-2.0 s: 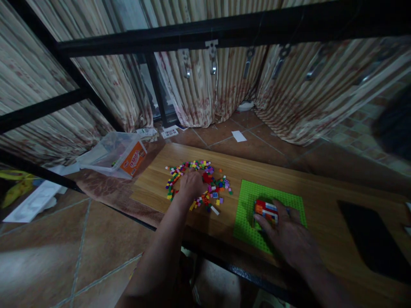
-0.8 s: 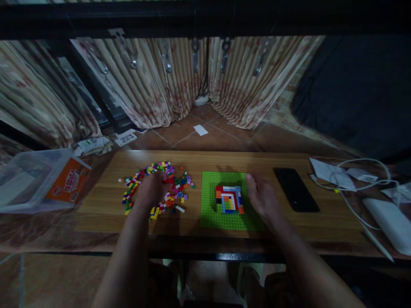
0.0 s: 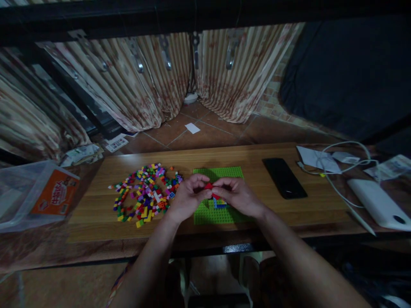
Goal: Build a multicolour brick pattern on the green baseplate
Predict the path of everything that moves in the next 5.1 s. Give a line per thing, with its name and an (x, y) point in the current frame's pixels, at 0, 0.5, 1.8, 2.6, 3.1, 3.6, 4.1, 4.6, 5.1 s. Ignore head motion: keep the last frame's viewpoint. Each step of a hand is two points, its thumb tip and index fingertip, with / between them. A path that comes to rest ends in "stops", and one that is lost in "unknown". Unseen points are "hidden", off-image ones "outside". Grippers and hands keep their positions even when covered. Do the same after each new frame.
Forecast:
red brick: (209, 187) (215, 191) (196, 179) (210, 184) stops
long red brick: (215, 193) (231, 179) (216, 183) (217, 184) (217, 184) (217, 185) (210, 178) (186, 196) (179, 208)
left hand: (215, 193)/(210, 183) (215, 189)/(213, 182) (195, 181)/(198, 175) (200, 189)/(209, 182) (200, 191)/(210, 183) (200, 191)/(210, 183) (191, 189)/(198, 181) (154, 195)/(159, 191) (155, 181)/(163, 167)
right hand: (211, 190)/(211, 194) (230, 176)/(231, 182) (218, 181)/(215, 185) (221, 181)/(215, 184) (221, 181)/(215, 185) (220, 182)/(215, 185) (216, 181)/(212, 180) (186, 205)/(187, 206) (182, 209)/(179, 210)

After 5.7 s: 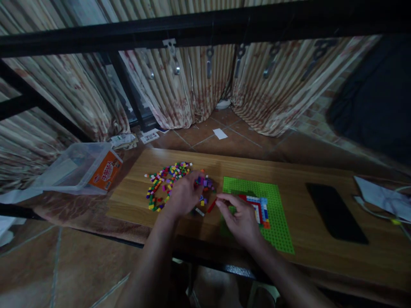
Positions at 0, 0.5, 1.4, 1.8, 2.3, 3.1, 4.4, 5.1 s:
small purple brick: (201, 181) (223, 190) (221, 187) (231, 189) (221, 189) hidden (218, 187) (253, 199)
pink brick: (205, 183) (227, 191) (224, 189) (234, 193) (231, 200) (209, 203) (208, 203) hidden
left hand: (200, 184)/(205, 177) (232, 197)/(231, 193) (226, 191)/(224, 191) (235, 192)/(234, 196) (224, 193)/(225, 196) (175, 189)/(178, 189) (218, 187)/(218, 189) (252, 193)/(252, 194)
right hand: (218, 202)/(215, 198) (231, 194)/(231, 195) (228, 188)/(225, 189) (235, 188)/(234, 191) (228, 195)/(229, 196) (213, 208)/(208, 199) (251, 193)/(246, 186) (261, 200)/(258, 198)

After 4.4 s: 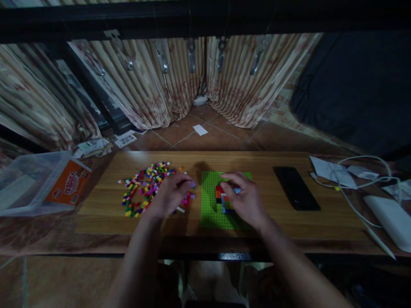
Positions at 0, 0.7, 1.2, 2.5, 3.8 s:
small purple brick: (192, 184) (226, 190) stops
left hand: (193, 184)/(195, 186) (227, 184)/(227, 185) (225, 192)/(230, 187) (225, 192)/(232, 189) (163, 197)/(172, 197)
right hand: (224, 185)/(219, 180) (235, 190)/(232, 189) (237, 190)/(232, 188) (229, 190)/(227, 189) (187, 207)/(183, 205)

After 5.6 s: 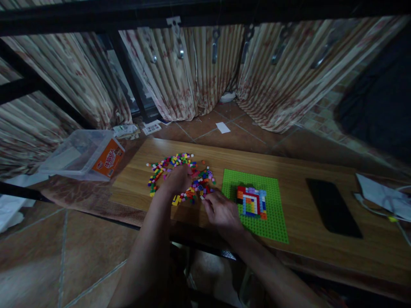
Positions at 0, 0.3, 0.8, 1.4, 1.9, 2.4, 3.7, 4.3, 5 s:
long red brick: hidden hidden (208, 178) (229, 179) (229, 183) (210, 192) stops
right hand: (205, 200)/(204, 203) (205, 201)/(204, 204) (212, 194)/(211, 186) (223, 188)/(230, 170) (230, 191)/(230, 174) (219, 194)/(215, 195) (227, 187)/(222, 186) (208, 199)/(205, 197) (207, 202)/(205, 197)

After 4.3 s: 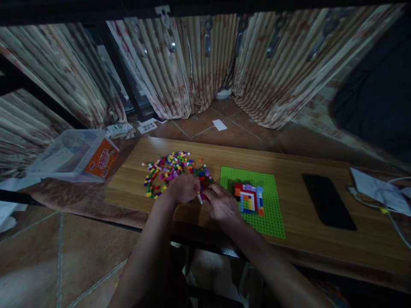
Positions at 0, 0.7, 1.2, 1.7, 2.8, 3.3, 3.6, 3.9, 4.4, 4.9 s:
small lilac brick: hidden hidden hidden hidden (254, 171) (245, 179) hidden hidden hidden hidden
left hand: (193, 192)/(199, 195) (193, 192)/(198, 193) (195, 191)/(198, 191) (204, 189)/(204, 190) (207, 186)/(200, 192) (210, 187)/(210, 190) (206, 179)/(212, 180) (206, 179)/(212, 178) unknown
right hand: (205, 198)/(202, 195) (204, 200)/(202, 196) (204, 200)/(202, 194) (211, 190)/(205, 182) (255, 171)/(252, 169) (247, 180)/(243, 180) (215, 193)/(212, 195) (212, 194)/(209, 194) (209, 196)/(206, 198) (201, 205)/(198, 206)

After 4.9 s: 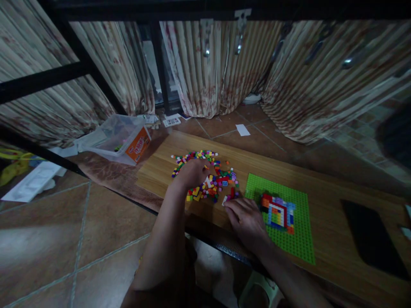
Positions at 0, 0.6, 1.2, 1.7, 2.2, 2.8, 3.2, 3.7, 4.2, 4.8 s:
thin yellow brick: hidden hidden hidden hidden hidden (241, 185) (262, 190) (267, 191) (263, 191) (231, 186)
right hand: (228, 206)/(223, 206) (218, 194)/(215, 190) (201, 194)/(201, 187) (197, 194)/(197, 183) (209, 185)/(206, 180) (245, 188)/(242, 188) (270, 190)/(263, 196) (279, 188)/(267, 198) (269, 188)/(261, 198) (228, 191)/(226, 185)

